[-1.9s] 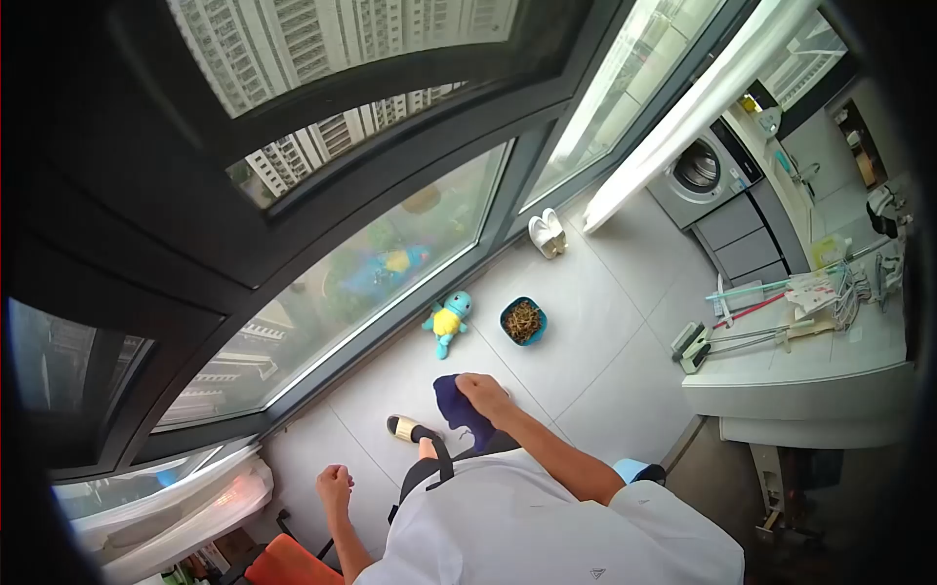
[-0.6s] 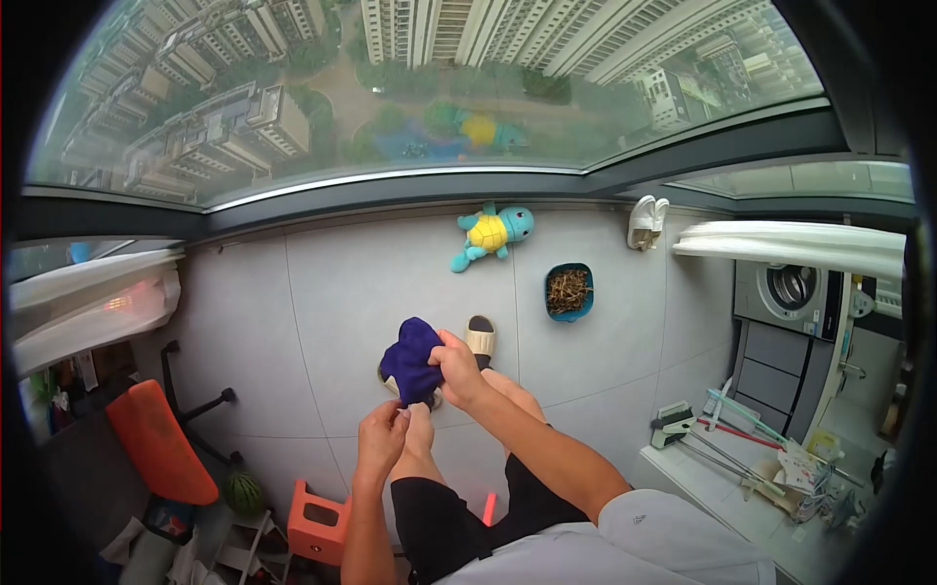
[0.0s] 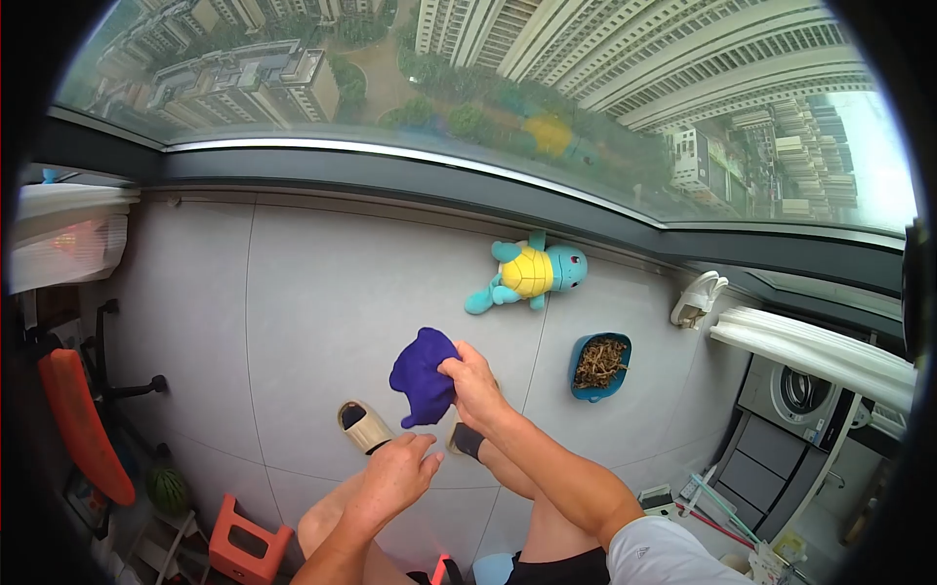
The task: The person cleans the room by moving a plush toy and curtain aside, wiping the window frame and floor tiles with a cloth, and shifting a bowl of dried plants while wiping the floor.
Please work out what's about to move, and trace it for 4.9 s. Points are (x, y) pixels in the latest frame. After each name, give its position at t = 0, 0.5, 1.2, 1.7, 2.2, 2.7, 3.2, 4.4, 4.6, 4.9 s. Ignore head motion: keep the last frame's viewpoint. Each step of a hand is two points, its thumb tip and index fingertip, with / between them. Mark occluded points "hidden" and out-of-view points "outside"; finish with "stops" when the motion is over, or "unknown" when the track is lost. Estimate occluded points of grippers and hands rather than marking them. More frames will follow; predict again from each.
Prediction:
purple cloth: (423, 374) (397, 327) (659, 234) (569, 204) (342, 165) (405, 181) (417, 283) (406, 297) stops
turquoise turtle plush toy: (530, 272) (530, 272) (530, 272) (530, 272) (530, 272) (530, 272) (530, 272) (556, 298) (545, 325) (487, 350)
left hand: (439, 452)/(433, 440) (404, 403)/(399, 384) (374, 369)/(372, 343) (381, 383)/(370, 368) (374, 384)/(363, 366) (335, 340)/(328, 314) (349, 261)/(347, 263) (267, 261)/(269, 262) (284, 257)/(285, 258) (394, 325)/(402, 273)
right hand: (442, 362)/(435, 348) (426, 322)/(412, 305) (646, 238)/(672, 230) (548, 230)/(570, 200) (349, 197)/(324, 173) (429, 208)/(395, 197) (424, 303)/(414, 270) (583, 267)/(572, 237) (577, 278)/(566, 237) (531, 294)/(516, 252)

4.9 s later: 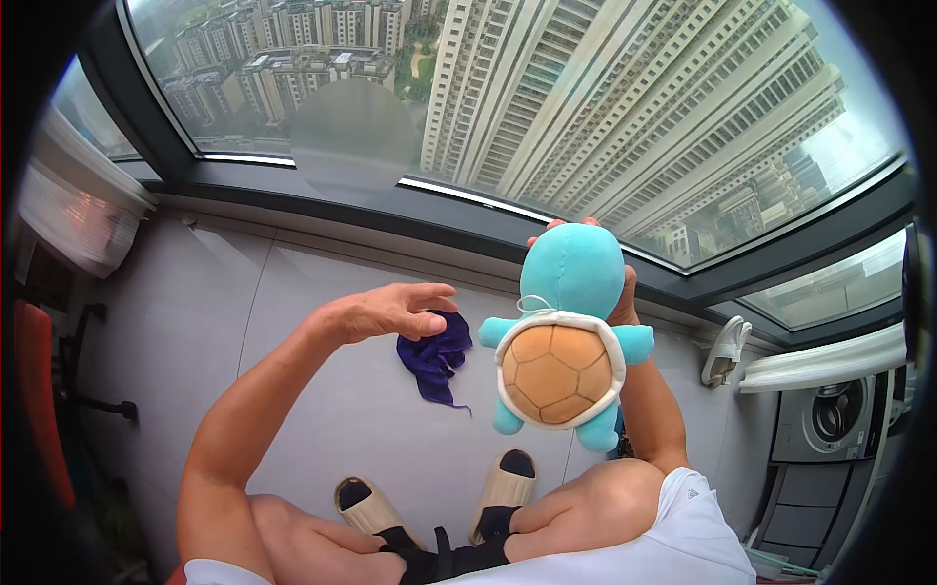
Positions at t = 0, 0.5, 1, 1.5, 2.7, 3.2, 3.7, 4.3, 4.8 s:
purple cloth: (435, 352) (435, 352) (435, 352) (435, 352) (445, 340) (601, 342) (655, 288) (586, 270) (613, 268)
turquoise turtle plush toy: (562, 354) (502, 296) (296, 317) (95, 441) hidden hidden hidden hidden hidden
left hand: (445, 326)/(445, 293) (460, 285)/(448, 270) (254, 306)/(284, 285) (79, 459)/(83, 444) (299, 297)/(298, 300) (264, 311)/(266, 313) (252, 311)/(253, 313) (290, 277)/(291, 278) (237, 322)/(237, 321)
right hand: (611, 268)/(590, 225) (569, 243)/(552, 222) (406, 295)/(403, 243) (474, 331)/(464, 332) (450, 361)/(448, 355) (619, 350)/(613, 341) (650, 282)/(653, 284) (576, 283)/(585, 271) (600, 274)/(609, 271)

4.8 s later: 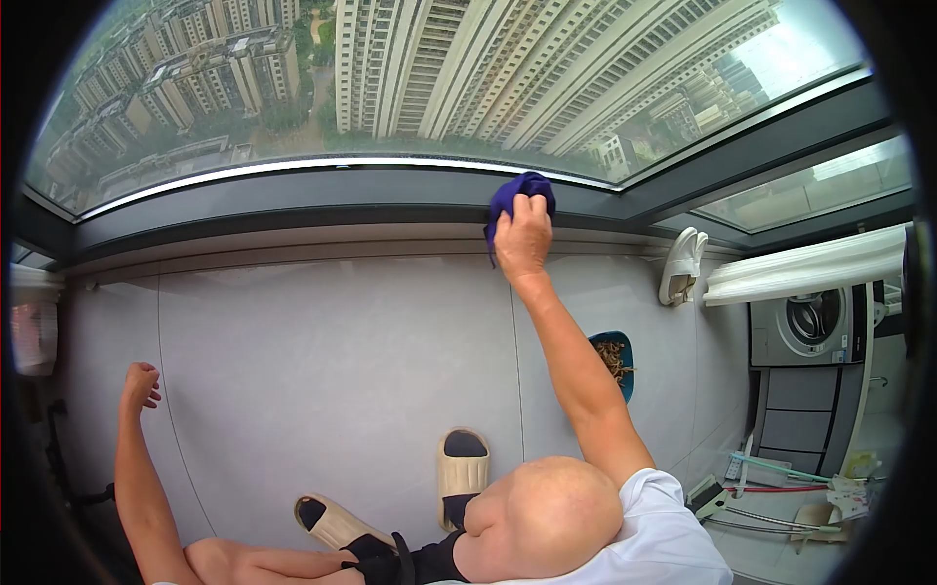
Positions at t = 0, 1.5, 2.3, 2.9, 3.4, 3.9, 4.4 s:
purple cloth: (518, 202) (302, 206) (364, 215) (356, 214) (434, 219) (449, 232) (367, 240)
left hand: (154, 374)/(155, 372) (184, 333)/(189, 333) (192, 332)/(196, 331) (199, 322)/(203, 322) (169, 351)/(176, 351) (174, 358)/(180, 358) (184, 355)/(180, 354)
right hand: (503, 213)/(513, 207) (318, 227)/(310, 214) (376, 211)/(383, 205) (376, 210)/(388, 204) (449, 228)/(452, 221) (458, 236)/(465, 223) (373, 246)/(386, 225)

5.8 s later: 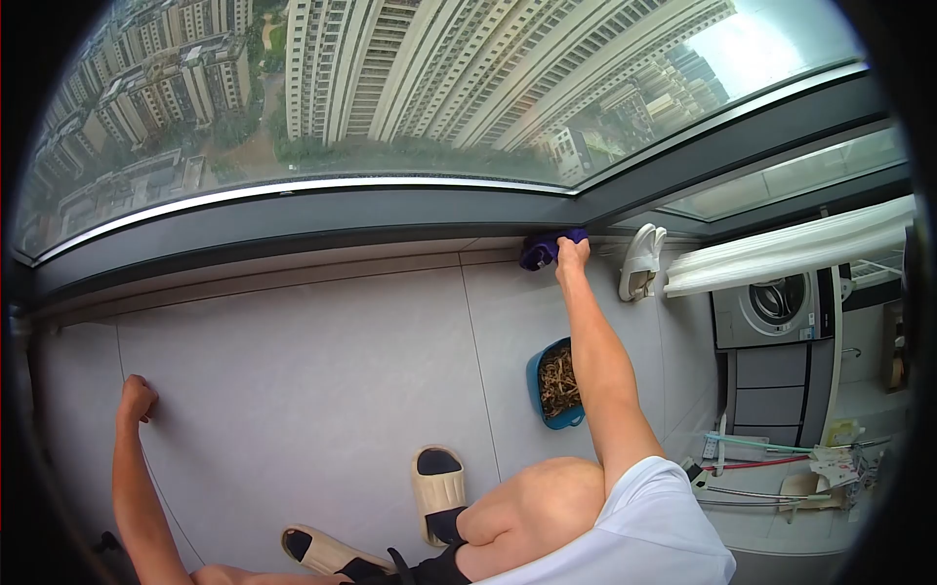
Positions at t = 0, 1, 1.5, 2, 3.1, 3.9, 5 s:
purple cloth: (552, 247) (437, 212) (186, 246) (199, 242) (53, 282) (136, 332) (104, 386)
left hand: (150, 396)/(149, 395) (147, 375)/(149, 370) (192, 300)/(182, 288) (264, 251)/(243, 216) (57, 272)/(50, 261) (167, 347)/(158, 326) (137, 381)/(122, 365)
right hand: (559, 239)/(564, 232) (410, 228)/(419, 207) (204, 266)/(183, 236) (327, 198)/(319, 192) (321, 205)/(312, 198) stops

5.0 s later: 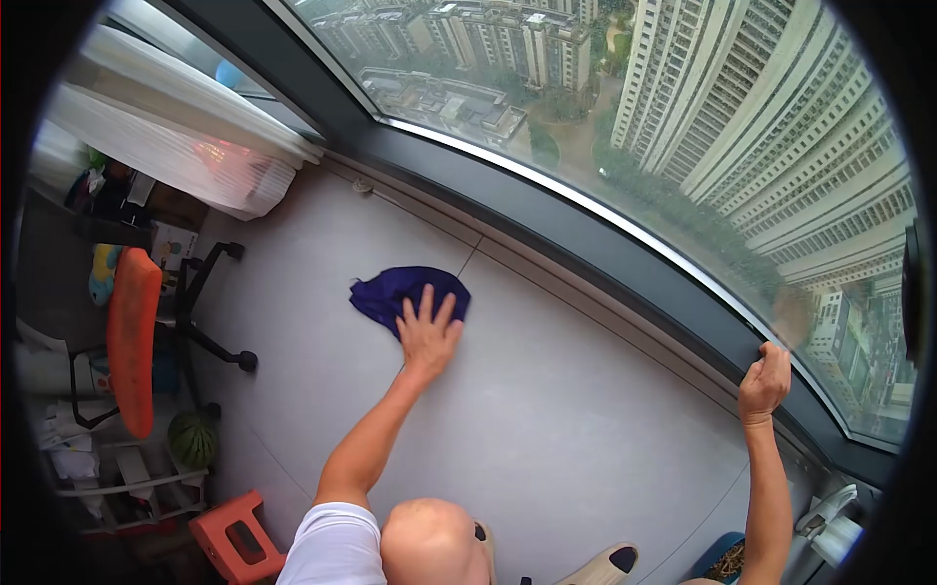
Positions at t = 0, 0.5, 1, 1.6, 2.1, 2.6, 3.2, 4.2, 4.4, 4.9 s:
purple cloth: (411, 297) (458, 371) (320, 421) (481, 452) (355, 561) (462, 420) (293, 471) (274, 411) (296, 300) (376, 256)
left hand: (459, 325)/(451, 297) (476, 401)/(479, 379) (334, 412)/(320, 407) (501, 479)/(502, 461) (358, 553)/(346, 555) (497, 447)/(492, 424) (308, 470)/(294, 463) (283, 387)/(271, 388) (319, 281)/(307, 277) (357, 220)/(355, 217)
right hand: (763, 364)/(765, 349) (765, 361)/(766, 348) (764, 362)/(765, 348) (768, 356)/(767, 341) (767, 350)/(768, 334) (767, 347)/(767, 331) (773, 341)/(773, 323) (575, 261)/(563, 233) stops

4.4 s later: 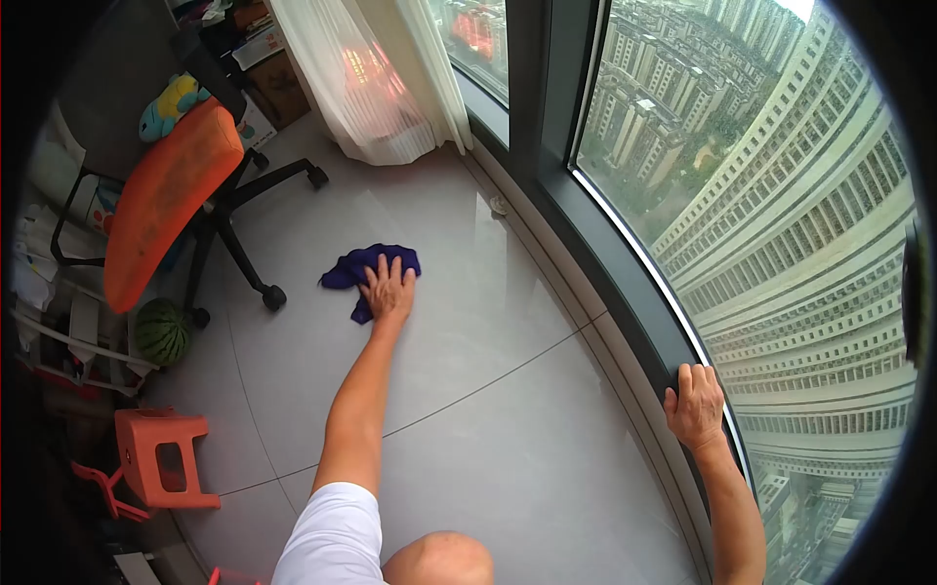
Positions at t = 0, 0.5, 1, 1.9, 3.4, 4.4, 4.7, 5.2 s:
purple cloth: (370, 273) (487, 284) (487, 284) (447, 206) (576, 358) (580, 375) stops
sheer white curtain: (373, 73) (373, 73) (373, 73) (373, 73) (373, 73) outside outside outside
left hand: (410, 271)/(395, 257) (490, 241)/(487, 236) (483, 217)/(487, 211) (466, 215)/(454, 197) (589, 405)/(596, 366) (406, 70)/(426, 43) (398, 0)/outside (238, 94)/(232, 92)

